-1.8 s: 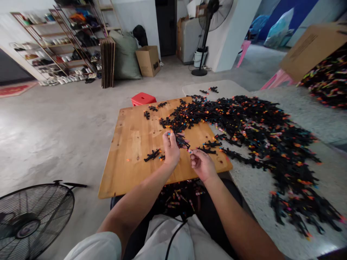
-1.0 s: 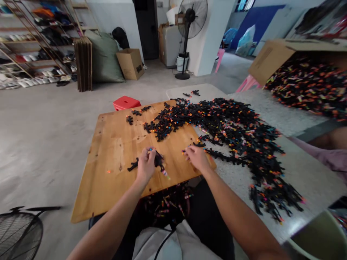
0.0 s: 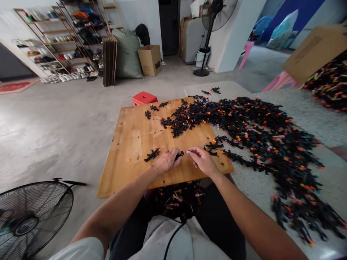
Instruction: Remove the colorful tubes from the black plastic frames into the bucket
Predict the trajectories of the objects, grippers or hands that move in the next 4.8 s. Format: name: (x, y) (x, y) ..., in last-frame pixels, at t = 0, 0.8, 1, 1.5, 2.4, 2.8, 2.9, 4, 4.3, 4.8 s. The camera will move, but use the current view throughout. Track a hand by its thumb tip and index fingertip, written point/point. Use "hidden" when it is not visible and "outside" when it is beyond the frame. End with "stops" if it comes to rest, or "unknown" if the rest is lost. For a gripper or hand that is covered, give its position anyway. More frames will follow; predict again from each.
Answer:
black plastic toy gun frame: (179, 155) (182, 163) (183, 164) (182, 167) hidden hidden hidden hidden hidden hidden
small colorful tube: (189, 152) (190, 159) (190, 161) (191, 166) hidden hidden hidden hidden hidden hidden
black plastic toy gun frame: (152, 155) (152, 155) (152, 155) (152, 155) (158, 147) (152, 147) (155, 150) (177, 170) (176, 172) hidden
small colorful tube: hidden hidden hidden hidden hidden hidden (203, 137) (190, 168) (190, 167) hidden
left hand: (181, 158)/(181, 155) (187, 166)/(188, 165) (186, 167)/(186, 168) (187, 171)/(186, 173) (163, 158)/(164, 158) (160, 149)/(156, 150) (158, 139)/(159, 145) (167, 143)/(173, 148) (167, 144)/(171, 150) (183, 180)/(177, 181)
right hand: (188, 153)/(187, 154) (191, 160)/(189, 158) (191, 162)/(190, 162) (193, 168)/(190, 165) (217, 126)/(218, 130) unknown

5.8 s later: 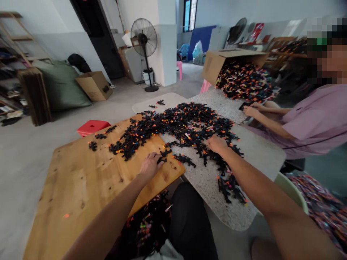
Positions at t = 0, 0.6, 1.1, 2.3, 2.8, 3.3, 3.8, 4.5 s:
black plastic toy gun frame: (162, 159) (159, 168) (155, 178) (155, 190) (148, 218) hidden hidden hidden
small colorful tube: hidden (175, 164) (164, 171) (162, 189) (156, 218) hidden hidden hidden
black plastic toy gun frame: (166, 152) (166, 152) (166, 152) (166, 152) (166, 152) (165, 151) (163, 165) (163, 172)
small colorful tube: hidden hidden hidden hidden hidden (203, 142) (178, 161) (170, 167)
left hand: (162, 162)/(162, 158) (165, 171)/(165, 167) (162, 180)/(162, 181) (160, 193)/(160, 192) (151, 223)/(150, 224) (171, 155)/(170, 154) (166, 167)/(165, 166) (167, 176)/(167, 173)
right hand: (210, 145)/(210, 144) (173, 164)/(178, 162) (165, 172)/(162, 170) (164, 195)/(159, 194) (207, 142)/(206, 141) (198, 143)/(199, 143) (178, 161)/(180, 161) (169, 169)/(165, 166)

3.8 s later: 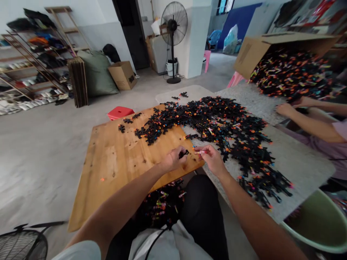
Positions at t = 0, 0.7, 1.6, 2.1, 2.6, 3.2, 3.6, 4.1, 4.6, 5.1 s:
black plastic toy gun frame: (183, 154) (184, 159) (183, 167) (168, 203) hidden hidden hidden hidden hidden hidden
small colorful tube: (200, 152) (192, 156) (190, 167) (174, 202) hidden hidden hidden hidden hidden hidden
black plastic toy gun frame: (192, 136) (192, 136) (192, 136) (192, 136) (195, 135) (189, 140) (186, 147) (187, 150) (180, 162) (178, 190)
small colorful tube: hidden hidden hidden (211, 131) (211, 129) (199, 143) (196, 150) (196, 152) (190, 160) (183, 190)
left hand: (186, 156)/(185, 155) (188, 163)/(187, 161) (185, 170)/(185, 171) (166, 208)/(164, 206) (190, 135)/(188, 134) (187, 145)/(194, 137) (192, 152)/(191, 147) (191, 155)/(192, 150) (187, 164)/(183, 167) (180, 191)/(180, 193)
right hand: (199, 152)/(201, 153) (190, 157)/(187, 154) (189, 169)/(183, 167) (216, 135)/(213, 135) (211, 130)/(211, 130) (202, 142)/(200, 142) (199, 149)/(196, 149) (197, 151)/(194, 151) (191, 160)/(187, 160) (212, 128)/(210, 131)

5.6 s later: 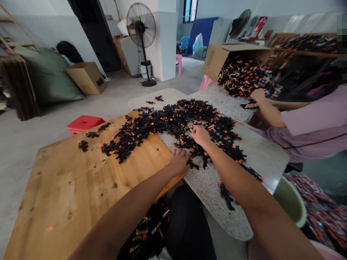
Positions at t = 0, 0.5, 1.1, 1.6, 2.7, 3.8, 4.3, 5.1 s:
black plastic toy gun frame: (191, 164) (187, 162) (190, 168) (191, 173) (190, 175) (188, 160) (161, 159) (168, 171)
small colorful tube: (191, 130) (200, 165) (196, 169) (199, 169) (195, 172) hidden hidden hidden
left hand: (189, 166)/(189, 157) (186, 164)/(183, 162) (191, 173)/(194, 163) (194, 177)/(194, 172) (194, 182)/(192, 177) (184, 168)/(186, 160) (164, 163)/(165, 158) (175, 174)/(173, 162)
right hand: (193, 133)/(193, 130) (199, 164)/(198, 162) (197, 172)/(196, 170) (200, 169)/(199, 167) (199, 176)/(192, 173) (189, 164)/(187, 161) (189, 131)/(189, 131) (182, 166)/(178, 165)

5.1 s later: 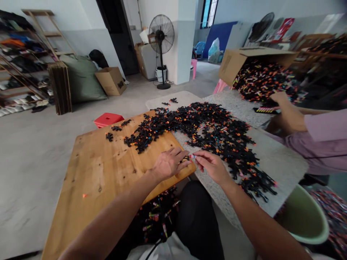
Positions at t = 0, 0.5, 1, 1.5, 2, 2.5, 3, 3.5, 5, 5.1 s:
black plastic toy gun frame: (184, 159) (183, 159) (182, 161) (180, 164) (178, 165) (179, 164) (179, 166) stops
small colorful tube: (192, 157) (192, 161) (191, 163) (189, 165) (187, 166) (188, 166) (188, 168) stops
left hand: (190, 163)/(188, 154) (190, 165)/(186, 155) (190, 166)/(187, 164) (189, 169)/(186, 167) (188, 169)/(185, 167) (188, 171)/(187, 166) (188, 172)/(186, 167) (188, 173)/(187, 166) (188, 176)/(185, 163) (188, 175)/(186, 164)
right hand: (196, 157)/(192, 156) (196, 163)/(191, 161) (195, 165)/(189, 162) (195, 167)/(189, 165) (194, 169)/(188, 166) (194, 169)/(188, 166) (194, 171)/(187, 168) stops

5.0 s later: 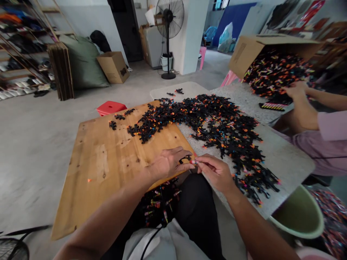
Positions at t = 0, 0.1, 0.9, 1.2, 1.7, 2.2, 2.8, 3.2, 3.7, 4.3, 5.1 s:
black plastic toy gun frame: (185, 159) (185, 159) (186, 161) (186, 156) (181, 162) (185, 164) (186, 166) (174, 189) hidden hidden hidden
small colorful tube: (195, 162) (195, 162) (198, 161) (199, 160) (194, 163) (195, 167) (195, 168) (182, 187) hidden hidden hidden
black plastic toy gun frame: hidden hidden hidden hidden hidden hidden hidden hidden hidden (203, 134) (199, 142)
small colorful tube: hidden hidden hidden hidden hidden hidden hidden hidden hidden (219, 134) (206, 151)
left hand: (194, 168)/(191, 155) (194, 167)/(191, 156) (196, 170)/(194, 162) (187, 159)/(190, 160) (191, 169)/(192, 165) (194, 171)/(193, 169) (195, 173)/(190, 174) (179, 195)/(173, 194) (178, 172)/(182, 168) (200, 139)/(205, 137) (199, 142)/(195, 141)
right hand: (200, 164)/(194, 161) (199, 164)/(194, 161) (201, 163)/(197, 159) (201, 161)/(200, 160) (197, 163)/(194, 163) (197, 163)/(195, 166) (196, 163)/(195, 167) (194, 157)/(193, 163) (208, 122)/(206, 121) (218, 136)/(217, 139) (207, 154)/(203, 153)

